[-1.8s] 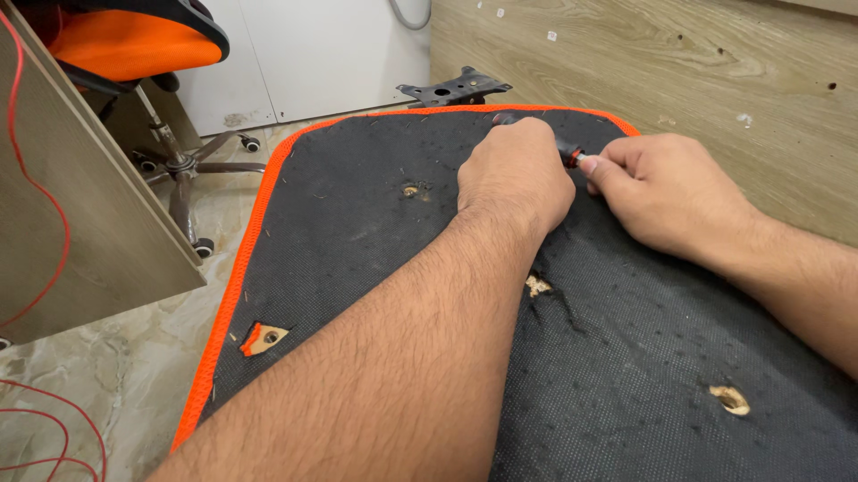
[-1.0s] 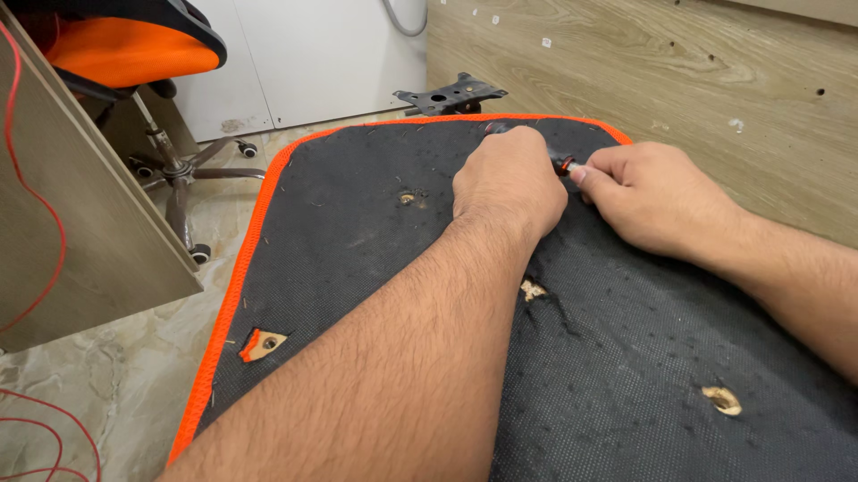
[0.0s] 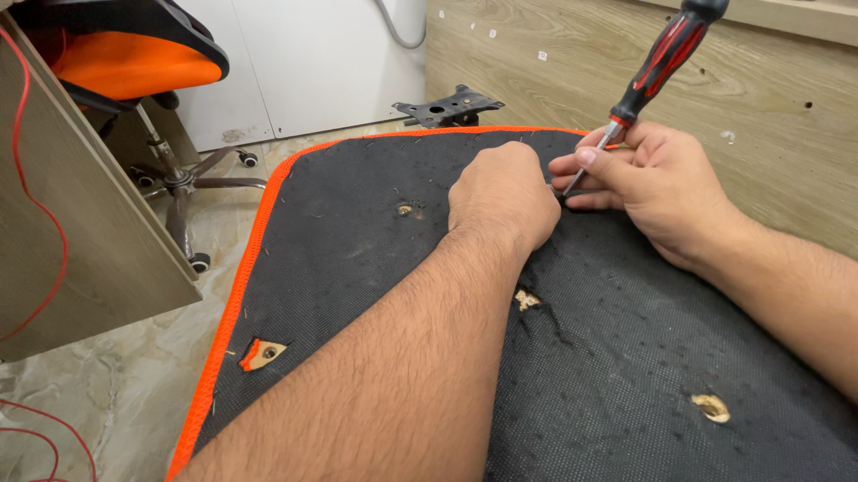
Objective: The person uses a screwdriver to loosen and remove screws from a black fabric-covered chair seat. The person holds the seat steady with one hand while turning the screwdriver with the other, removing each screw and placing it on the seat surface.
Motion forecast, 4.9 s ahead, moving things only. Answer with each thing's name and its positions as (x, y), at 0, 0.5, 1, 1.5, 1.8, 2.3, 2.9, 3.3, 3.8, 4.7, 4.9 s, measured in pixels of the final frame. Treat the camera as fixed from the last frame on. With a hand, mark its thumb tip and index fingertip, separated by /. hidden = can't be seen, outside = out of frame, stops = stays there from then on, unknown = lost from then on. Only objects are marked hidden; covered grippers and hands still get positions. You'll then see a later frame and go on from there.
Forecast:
red and black screwdriver: (626, 111) (646, 82) (614, 115) (650, 89) (651, 86) (595, 104) (588, 105) (586, 99) (595, 100) (508, 85) (506, 77)
left hand: (544, 196)/(524, 186) (547, 194)/(524, 183) (542, 200)/(527, 184) (538, 201)/(527, 184) (537, 200)/(526, 183) (546, 204)/(534, 186) (557, 187)/(536, 180) (554, 195)/(532, 183) (540, 195)/(529, 182) (481, 195)/(470, 187) (485, 192)/(475, 184)
right hand: (592, 152)/(583, 150) (594, 110)/(594, 102) (580, 145)/(579, 141) (597, 122)/(590, 117) (600, 120)/(598, 110) (566, 147)/(561, 147) (563, 136)/(552, 137) (564, 132)/(559, 143) (565, 129)/(559, 132) (479, 139)/(492, 137) (485, 136)/(490, 137)

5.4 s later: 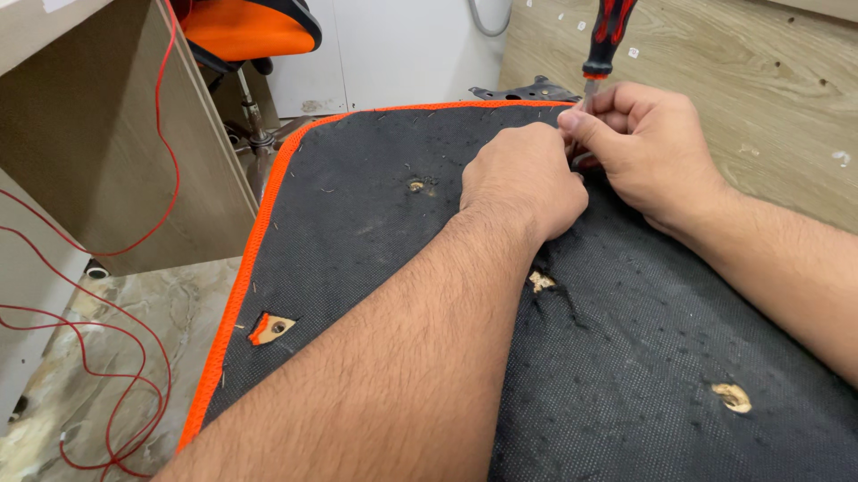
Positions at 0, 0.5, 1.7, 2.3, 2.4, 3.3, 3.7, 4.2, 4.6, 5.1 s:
red and black screwdriver: (597, 68) (632, 73) (620, 72) (612, 74) (604, 72) (605, 74) (612, 75) (616, 76) (597, 74) (585, 68)
left hand: (567, 184)/(554, 170) (590, 184)/(562, 163) (567, 182)/(559, 162) (565, 184)/(578, 136) (569, 184)/(565, 153) (577, 181)/(568, 163) (571, 180)/(560, 161) (566, 185)/(557, 166) (556, 187)/(551, 168) (564, 172)/(558, 164)
right hand: (569, 118)/(568, 122) (603, 108)/(593, 118) (590, 107)/(587, 114) (591, 108)/(584, 122) (593, 101)/(578, 100) (590, 108)/(586, 102) (592, 111)/(584, 105) (590, 116)/(583, 111) (579, 117)/(574, 110) (565, 110)/(575, 101)

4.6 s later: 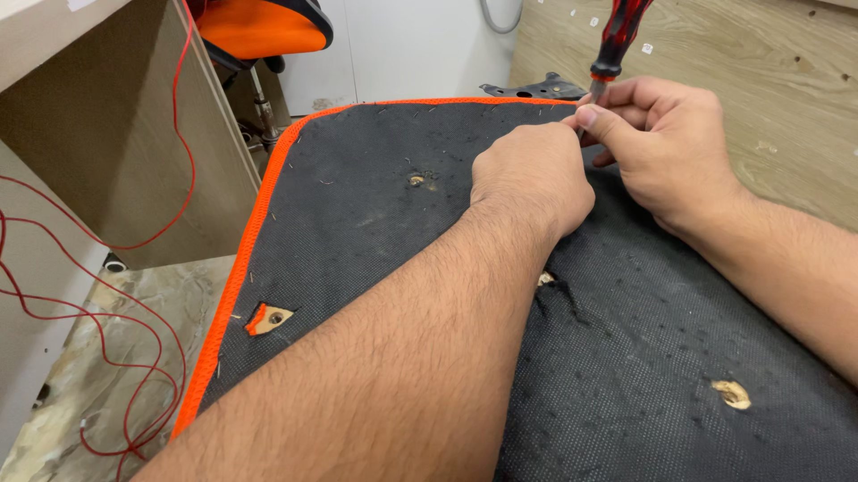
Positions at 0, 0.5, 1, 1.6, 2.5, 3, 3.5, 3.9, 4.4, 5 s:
red and black screwdriver: (605, 70) (590, 64) (601, 67) (614, 63) (605, 66) (609, 61) (592, 61) (566, 56) (585, 65) (553, 103)
left hand: (563, 184)/(557, 164) (570, 167)/(565, 160) (563, 158)/(553, 156) (566, 178)/(554, 161) (569, 169)/(559, 153) (586, 188)/(553, 134) (567, 192)/(532, 154) (557, 187)/(530, 146) (530, 181)/(520, 156) (439, 174)/(416, 142)
right hand: (586, 112)/(581, 106) (572, 106)/(582, 97) (567, 108)/(581, 115) (573, 107)/(567, 131) (580, 103)/(572, 110) (570, 103)/(565, 114) (554, 92)/(550, 116) (544, 97)/(539, 115) (547, 90)/(533, 95) (526, 130)/(525, 118)

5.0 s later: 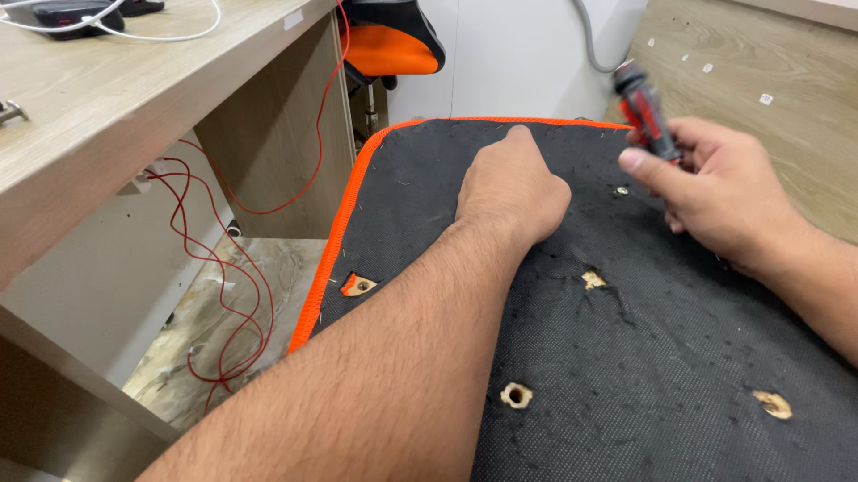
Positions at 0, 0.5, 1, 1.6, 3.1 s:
red and black screwdriver: (657, 137) (596, 234) stops
left hand: (539, 186)/(522, 158) (566, 115)/(554, 98) (598, 150)/(578, 131) (585, 113)/(562, 127) (580, 157)/(560, 155)
right hand: (625, 160)/(624, 150) (603, 168)/(581, 145) (620, 168)/(606, 172) (599, 207)/(598, 205) unknown

